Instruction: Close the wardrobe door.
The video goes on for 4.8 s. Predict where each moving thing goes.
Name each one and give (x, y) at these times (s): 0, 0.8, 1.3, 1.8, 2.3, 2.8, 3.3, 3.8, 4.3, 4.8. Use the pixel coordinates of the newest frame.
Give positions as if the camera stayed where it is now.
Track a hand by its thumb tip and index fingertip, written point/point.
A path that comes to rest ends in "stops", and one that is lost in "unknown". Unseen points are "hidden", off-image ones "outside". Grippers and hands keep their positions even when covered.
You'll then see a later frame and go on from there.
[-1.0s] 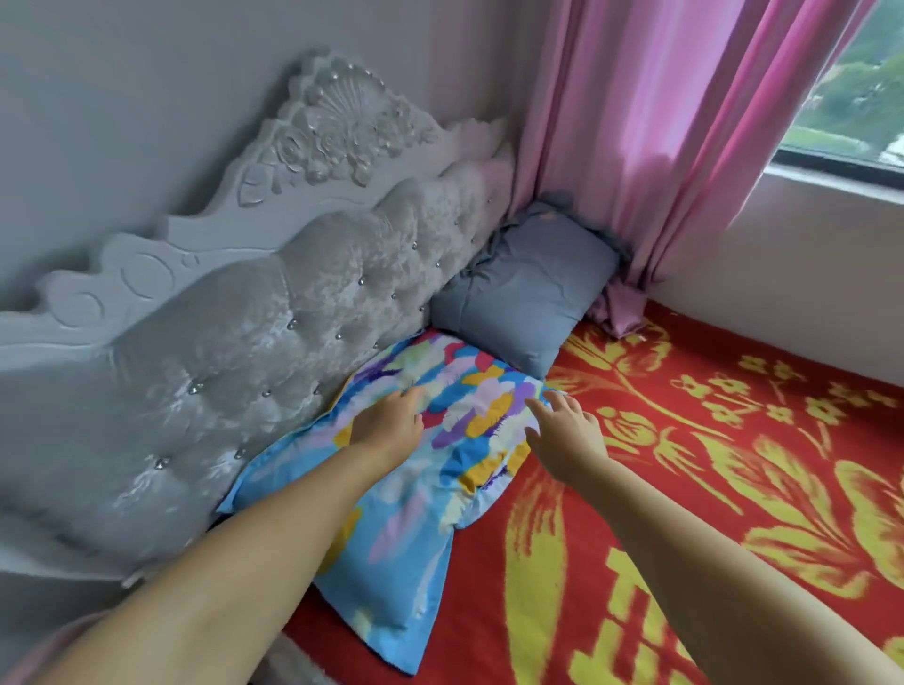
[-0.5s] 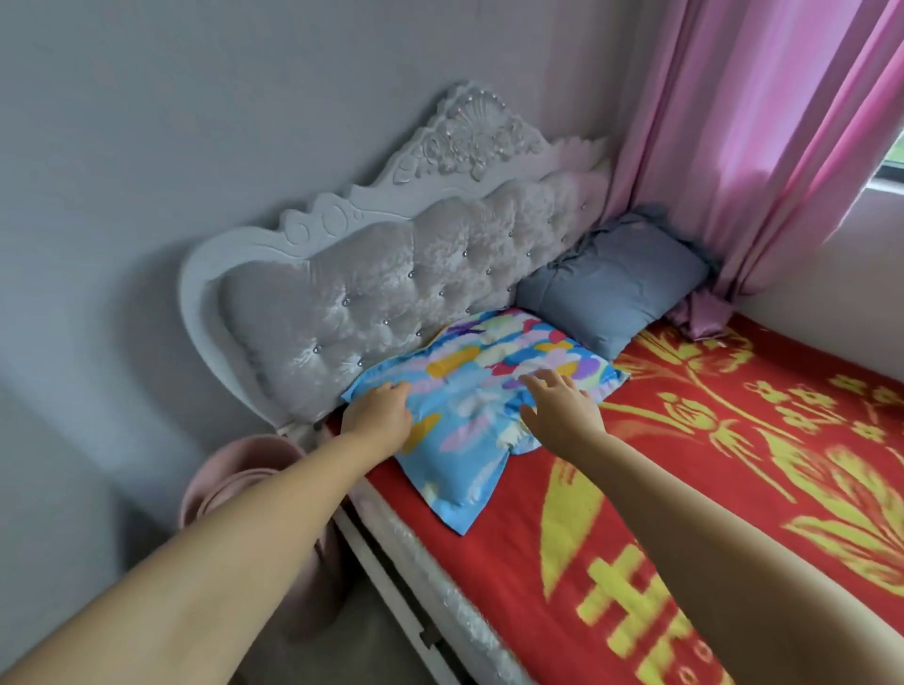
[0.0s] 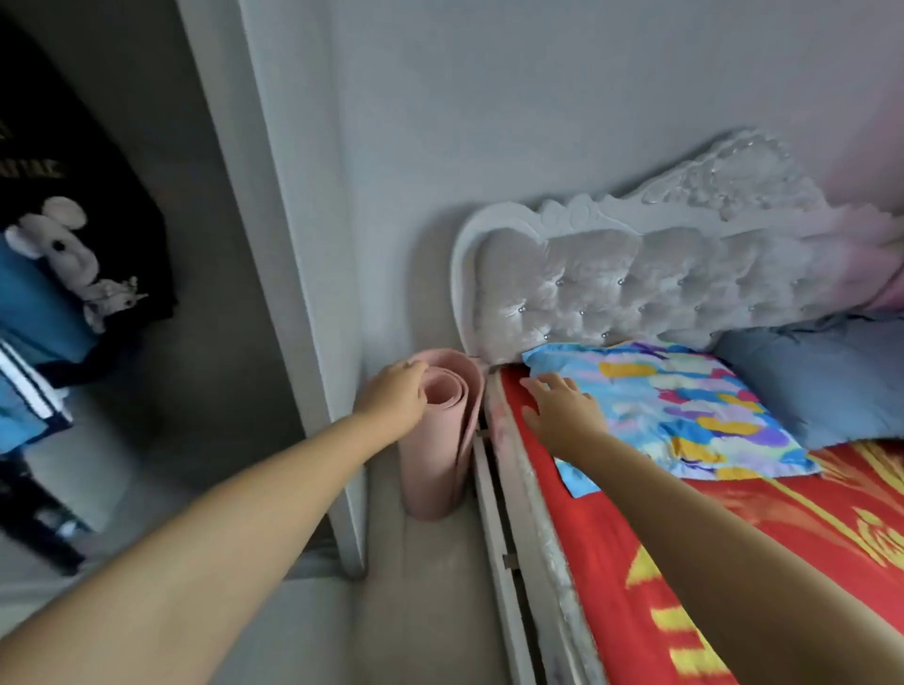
left hand: (417, 385)/(424, 365) outside outside outside outside outside outside outside (66, 202)/(42, 100) (96, 201)/(85, 102)
right hand: (527, 406)/(525, 383) outside outside outside outside outside outside (15, 184)/(69, 149) (110, 188)/(183, 170) (152, 190)/(225, 173)

